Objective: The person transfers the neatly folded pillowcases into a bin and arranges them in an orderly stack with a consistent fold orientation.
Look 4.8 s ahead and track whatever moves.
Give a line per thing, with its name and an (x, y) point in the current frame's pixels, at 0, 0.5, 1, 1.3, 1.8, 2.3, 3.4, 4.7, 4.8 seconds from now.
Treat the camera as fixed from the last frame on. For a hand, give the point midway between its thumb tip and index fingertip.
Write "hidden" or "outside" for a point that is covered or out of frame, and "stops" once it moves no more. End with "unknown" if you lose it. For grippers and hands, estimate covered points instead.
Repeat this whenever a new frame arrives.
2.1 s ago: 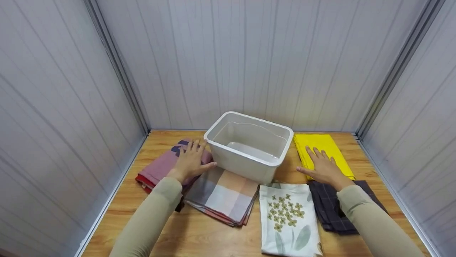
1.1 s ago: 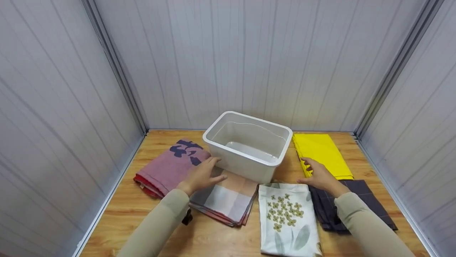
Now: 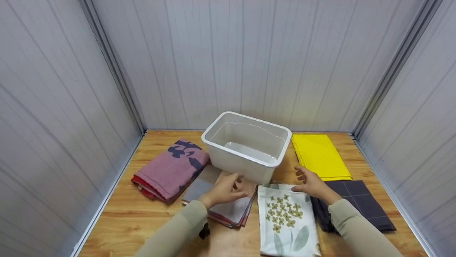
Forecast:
white floral pillowcase: (287, 218) (287, 218) (287, 218) (287, 218) (287, 220) (287, 219) (284, 220) (275, 217) (274, 214)
left hand: (243, 183) (253, 192) (261, 199) (265, 206) (264, 209) (261, 194) (271, 187) (268, 186) (267, 185)
right hand: (290, 177) (287, 183) (284, 186) (284, 189) (283, 193) (287, 189) (284, 189) (282, 182) (283, 178)

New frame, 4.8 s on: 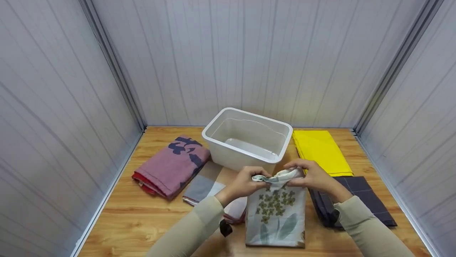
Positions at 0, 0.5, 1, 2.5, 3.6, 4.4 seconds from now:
white floral pillowcase: (276, 211) (270, 191) (268, 172) (264, 168) (257, 161) (259, 150)
left hand: (269, 181) (263, 169) (255, 150) (236, 157) (236, 143) (236, 129)
right hand: (284, 174) (287, 165) (281, 178) (292, 157) (288, 161) (273, 168)

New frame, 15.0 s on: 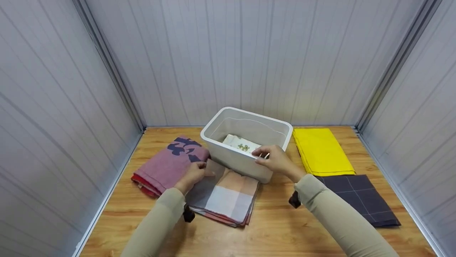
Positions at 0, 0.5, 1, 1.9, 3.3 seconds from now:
gray and peach plaid pillowcase: (223, 193) (224, 193) (225, 191) (223, 180) (229, 166)
left hand: (211, 168) (212, 168) (212, 164) (208, 155) (207, 142)
right hand: (252, 157) (252, 157) (252, 157) (249, 159) (256, 168)

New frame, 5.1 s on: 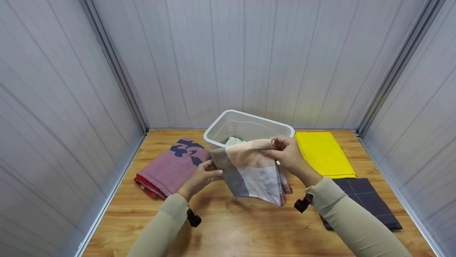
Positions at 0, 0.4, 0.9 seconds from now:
gray and peach plaid pillowcase: (251, 170) (245, 167) (241, 157)
left hand: (221, 165) (218, 160) (211, 142)

